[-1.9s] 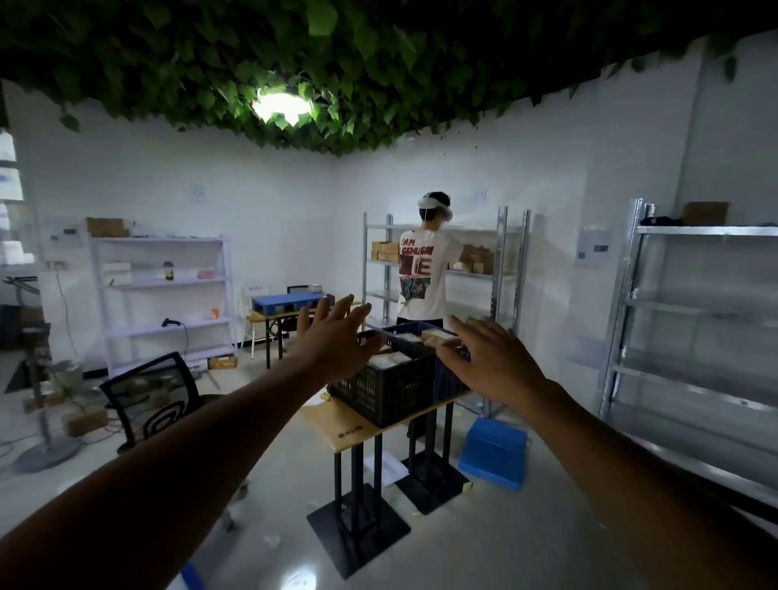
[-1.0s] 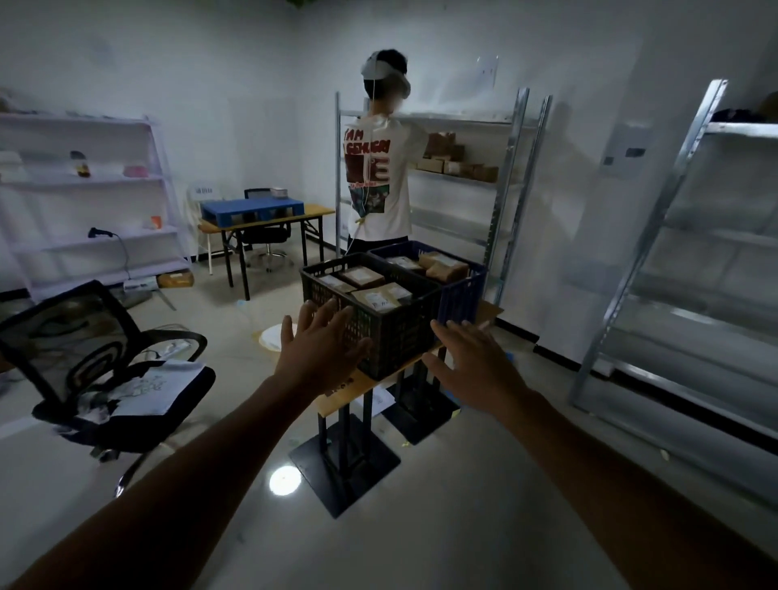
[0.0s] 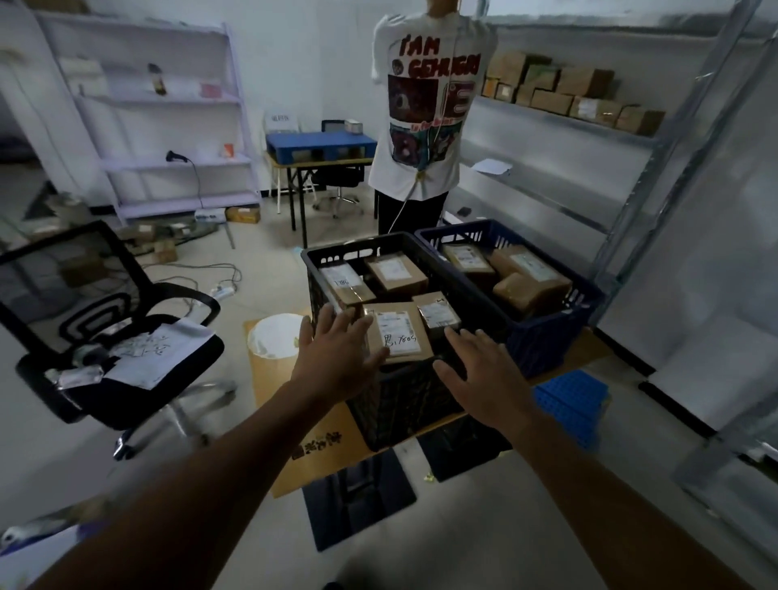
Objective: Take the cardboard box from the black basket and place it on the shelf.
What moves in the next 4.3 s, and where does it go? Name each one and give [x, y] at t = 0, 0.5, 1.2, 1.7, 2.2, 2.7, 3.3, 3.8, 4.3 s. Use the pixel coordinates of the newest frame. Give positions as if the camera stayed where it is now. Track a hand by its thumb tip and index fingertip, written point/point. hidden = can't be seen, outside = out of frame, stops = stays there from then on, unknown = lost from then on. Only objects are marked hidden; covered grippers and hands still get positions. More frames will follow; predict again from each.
cardboard box with green tape: [396, 335] [396, 335] [399, 324] [408, 287] [431, 276] [747, 471] hidden hidden hidden
left hand: [386, 344]/[369, 307] [386, 324]/[373, 300] [391, 340]/[369, 317] [399, 302]/[372, 278] [427, 303]/[399, 256] [622, 418]/[619, 380] outside outside unknown
right hand: [437, 354]/[447, 321] [414, 326]/[422, 306] [411, 339]/[421, 326] [415, 307]/[430, 283] [451, 307]/[485, 270] [768, 521]/outside unknown

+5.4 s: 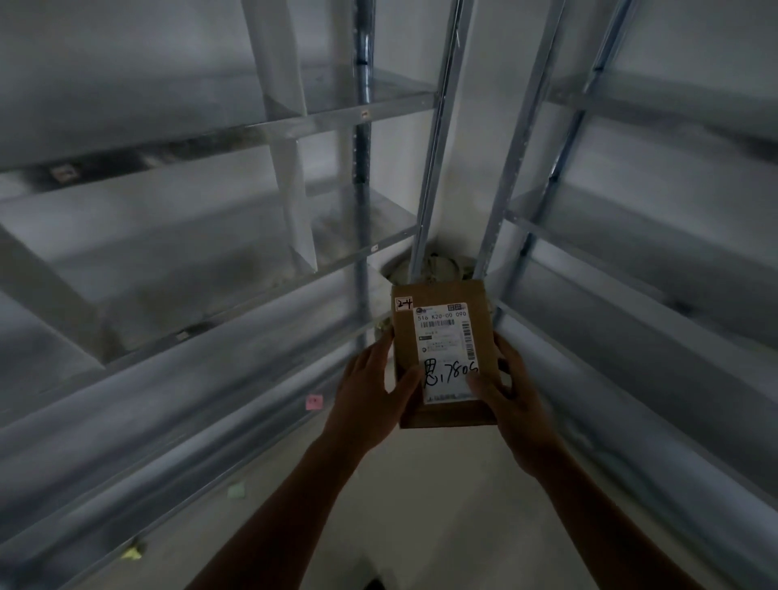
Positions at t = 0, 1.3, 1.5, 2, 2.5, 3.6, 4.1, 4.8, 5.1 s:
cardboard box with green tape: [445, 353] [368, 190] [346, 197] [332, 202] [335, 203] hidden hidden hidden hidden
left hand: [422, 359]/[396, 320] [367, 221]/[337, 200] [347, 227]/[318, 211] [333, 234]/[305, 224] [361, 243]/[337, 238] outside unknown
right hand: [470, 369]/[487, 329] [380, 217]/[376, 194] [361, 219]/[360, 200] [349, 220]/[348, 201] [382, 243]/[368, 232] outside unknown

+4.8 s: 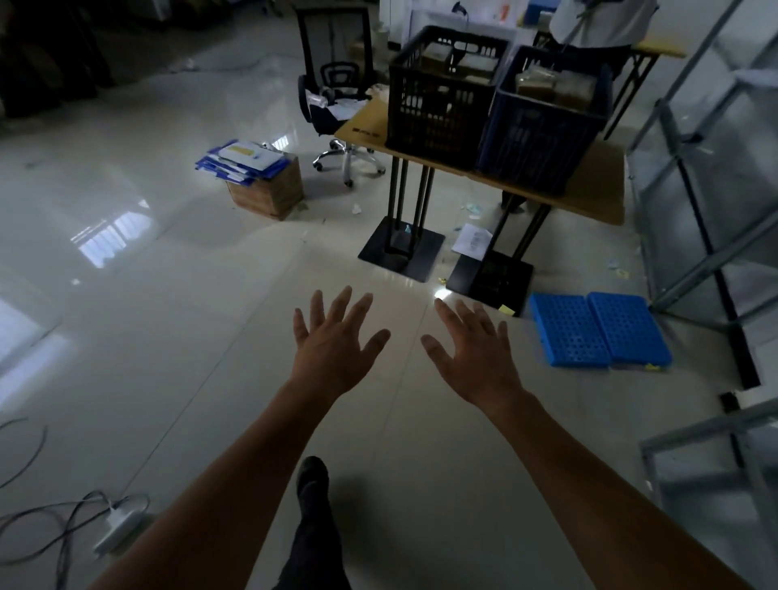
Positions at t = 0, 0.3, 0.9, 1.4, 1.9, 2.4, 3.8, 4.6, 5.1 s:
tall cardboard box marked 7786: [435, 57] [435, 57] [435, 57] [435, 57] [435, 57] [435, 57] [443, 22] [502, 47] [494, 233]
left hand: [382, 322]/[362, 282] [347, 212]/[336, 185] [397, 108]/[390, 87] [422, 47]/[415, 34] [437, 39]/[433, 24] [444, 57]/[440, 50] [437, 26]/[431, 12] [485, 61]/[507, 44] [490, 246]/[525, 250]
right hand: [426, 327]/[439, 291] [396, 223]/[413, 203] [428, 113]/[444, 104] [451, 60]/[462, 53] [457, 46]/[469, 40] [463, 58]/[470, 55] [443, 29]/[454, 19] [493, 63]/[523, 67] [473, 247]/[509, 281]

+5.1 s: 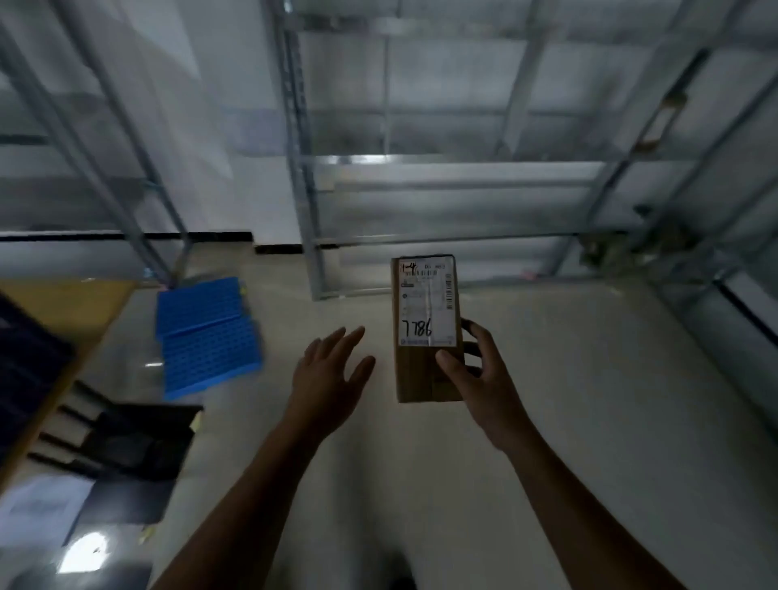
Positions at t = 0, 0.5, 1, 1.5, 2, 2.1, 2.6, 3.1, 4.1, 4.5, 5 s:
tall cardboard box marked 7786: [428, 328] [573, 323] [680, 248] [771, 217] outside outside outside [746, 7] [690, 13] [676, 16] [676, 16]
left hand: [370, 358]/[358, 325] [527, 317]/[519, 292] [630, 235]/[625, 222] [737, 194]/[729, 184] outside outside outside outside [746, 10]/outside [758, 67]/[739, 57] [750, 168]/[724, 162]
right hand: [440, 351]/[457, 316] [594, 327]/[611, 314] [690, 251]/[716, 244] outside outside outside outside outside [749, 17]/outside [777, 65]/[756, 60] [754, 154]/[727, 147]

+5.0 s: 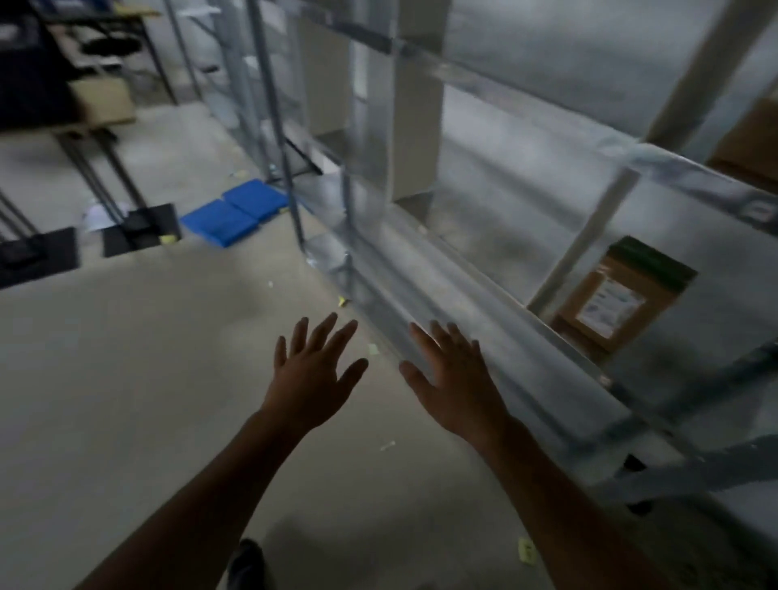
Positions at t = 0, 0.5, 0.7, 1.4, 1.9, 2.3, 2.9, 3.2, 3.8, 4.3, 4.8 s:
left hand: [363, 359]/[352, 317] [34, 367]/[18, 334] outside outside outside outside outside outside outside outside outside
right hand: [405, 356]/[415, 319] [82, 351]/[110, 315] [4, 335]/[42, 302] outside outside outside outside outside outside outside outside

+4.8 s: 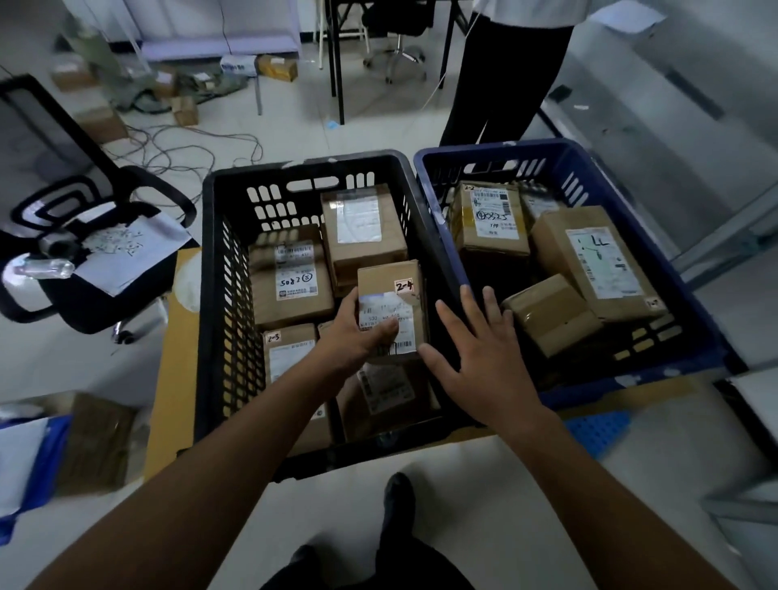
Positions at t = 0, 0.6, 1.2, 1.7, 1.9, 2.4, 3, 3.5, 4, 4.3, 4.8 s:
small cardboard box marked 2-4: [391, 310] [350, 422] outside hidden hidden hidden hidden hidden hidden hidden hidden
left hand: [397, 321]/[377, 293] [338, 446]/[318, 338] outside unknown
right hand: [425, 343]/[440, 295] [348, 495]/[414, 421] outside unknown

